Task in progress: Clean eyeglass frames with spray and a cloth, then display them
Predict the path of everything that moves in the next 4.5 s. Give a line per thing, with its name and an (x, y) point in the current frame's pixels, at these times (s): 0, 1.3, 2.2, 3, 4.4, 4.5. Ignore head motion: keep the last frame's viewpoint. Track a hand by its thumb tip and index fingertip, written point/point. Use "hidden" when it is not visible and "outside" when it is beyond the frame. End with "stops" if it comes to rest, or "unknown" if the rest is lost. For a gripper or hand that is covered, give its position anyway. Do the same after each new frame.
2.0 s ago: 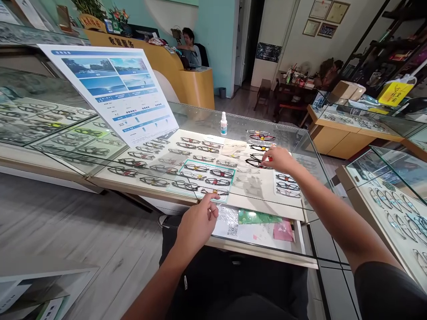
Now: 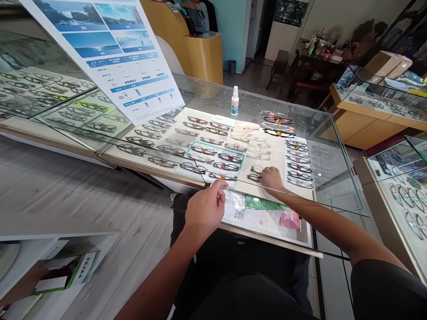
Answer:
black eyeglasses with yellow tag: (278, 132) (278, 132) (278, 132) (275, 132) (272, 224) (269, 216)
right hand: (261, 178)/(261, 178) (262, 175)/(261, 175) (258, 183)/(257, 184) (280, 130)/(278, 130) (282, 220)/(281, 227) (275, 215)/(275, 219)

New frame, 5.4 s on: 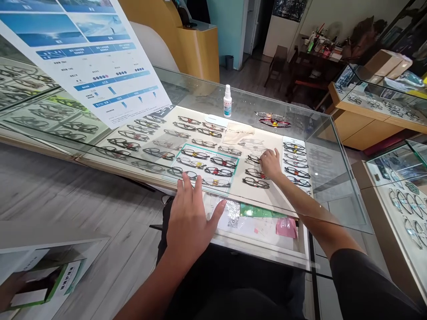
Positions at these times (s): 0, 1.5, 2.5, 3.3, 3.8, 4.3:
left hand: (221, 201)/(199, 175) (221, 191)/(203, 173) (222, 191)/(202, 174) (220, 200)/(205, 179) stops
right hand: (261, 161)/(259, 160) (261, 156)/(263, 152) (258, 157)/(259, 155) (225, 224)/(245, 232) (278, 121)/(276, 119) (276, 121)/(275, 122)

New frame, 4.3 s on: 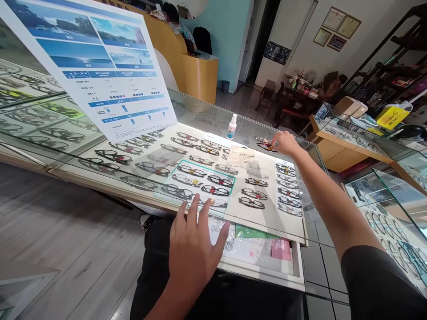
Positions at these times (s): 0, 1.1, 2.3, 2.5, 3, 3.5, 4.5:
dark red eyeglasses: (268, 147) (273, 268) (257, 165) stops
thin-rimmed eyeglasses: (265, 141) (269, 254) (258, 159) (257, 161) (257, 162) (257, 161) (261, 161)
left hand: (223, 223)/(210, 201) (224, 224)/(213, 204) (218, 227)/(213, 207) (217, 228)/(213, 208) (216, 225)/(209, 210) unknown
right hand: (272, 146)/(271, 147) (280, 269)/(280, 271) (259, 163)/(257, 164) (261, 166)/(257, 166) (259, 165)/(257, 165) (259, 162)/(257, 163) (253, 164)/(252, 164)

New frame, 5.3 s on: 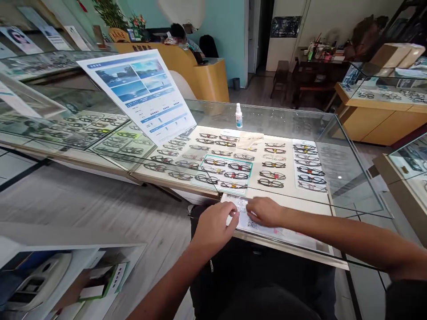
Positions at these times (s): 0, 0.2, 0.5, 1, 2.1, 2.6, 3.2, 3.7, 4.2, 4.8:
beige cleaning cloth: (249, 140) (249, 140) (252, 143) (227, 146) (204, 151) stops
thin eyeglasses with orange tag: (233, 185) (233, 185) (233, 185) (233, 185) (233, 185) (234, 186) (236, 185) (266, 225) (290, 173) (289, 162)
left hand: (236, 212)/(235, 217) (240, 215)/(237, 221) (247, 158)/(248, 156) (230, 143)/(238, 143) (237, 198)/(236, 202) (232, 184)/(232, 183) (235, 184)/(234, 186) (257, 218)/(257, 220) (283, 168)/(280, 171) (291, 156)/(290, 156)
right hand: (249, 213)/(252, 215) (262, 215)/(272, 223) (311, 140)/(311, 146) (320, 139)/(318, 143) (349, 148)/(349, 142) unknown

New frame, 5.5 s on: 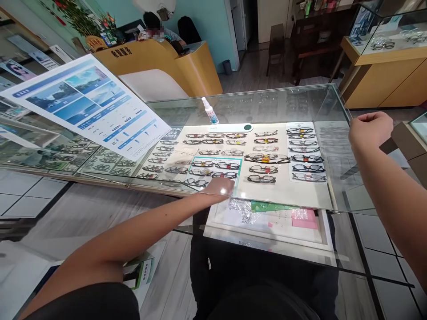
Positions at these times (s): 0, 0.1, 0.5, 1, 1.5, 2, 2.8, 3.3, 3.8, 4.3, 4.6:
black eyeglasses with red tag: (225, 175) (225, 175) (227, 175) (232, 191) (249, 232) (268, 152) (272, 145) (269, 147) stops
black eyeglasses with red tag: (228, 165) (228, 165) (228, 165) (228, 165) (228, 165) (228, 165) (228, 165) (228, 165) (228, 165) (227, 165) (231, 178)
left hand: (230, 191)/(229, 192) (225, 180)/(225, 181) (223, 174)/(223, 175) (227, 191)/(227, 192) (239, 230)/(236, 233) (253, 152)/(251, 157) (266, 142)/(265, 146) (251, 227)/(247, 224) (230, 192)/(230, 193) (226, 177)/(229, 174) (226, 192)/(232, 185)
right hand: (353, 131)/(354, 122) (352, 132)/(353, 123) (354, 130)/(354, 121) (353, 133)/(356, 123) (355, 135)/(357, 125) (359, 133)/(359, 125) (361, 133)/(360, 124) (358, 133)/(357, 125) stops

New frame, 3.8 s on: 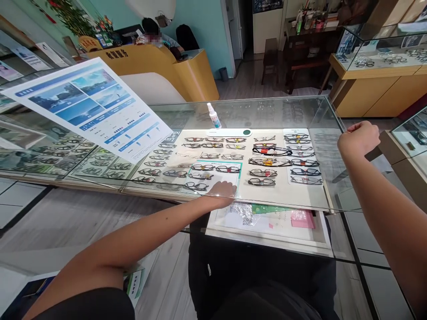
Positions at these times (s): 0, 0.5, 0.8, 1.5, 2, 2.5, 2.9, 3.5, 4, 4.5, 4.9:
black eyeglasses with red tag: (228, 169) (228, 169) (232, 181) (281, 172) (275, 140) (270, 141) stops
left hand: (232, 195)/(232, 195) (227, 179)/(229, 177) (228, 194)/(233, 187) (279, 188)/(280, 183) (275, 142)/(267, 151) (261, 237)/(248, 237) (244, 192)/(240, 195) (232, 164)/(234, 162) (236, 167)/(237, 162) (230, 157)/(232, 154) (231, 157)/(232, 157)
right hand: (350, 139)/(348, 132) (350, 138)/(347, 131) (348, 138)/(346, 131) (349, 138)/(345, 132) (348, 135)/(344, 132) (344, 125)/(347, 124) (343, 129)/(346, 126) (341, 128)/(341, 128) (338, 127)/(337, 127) stops

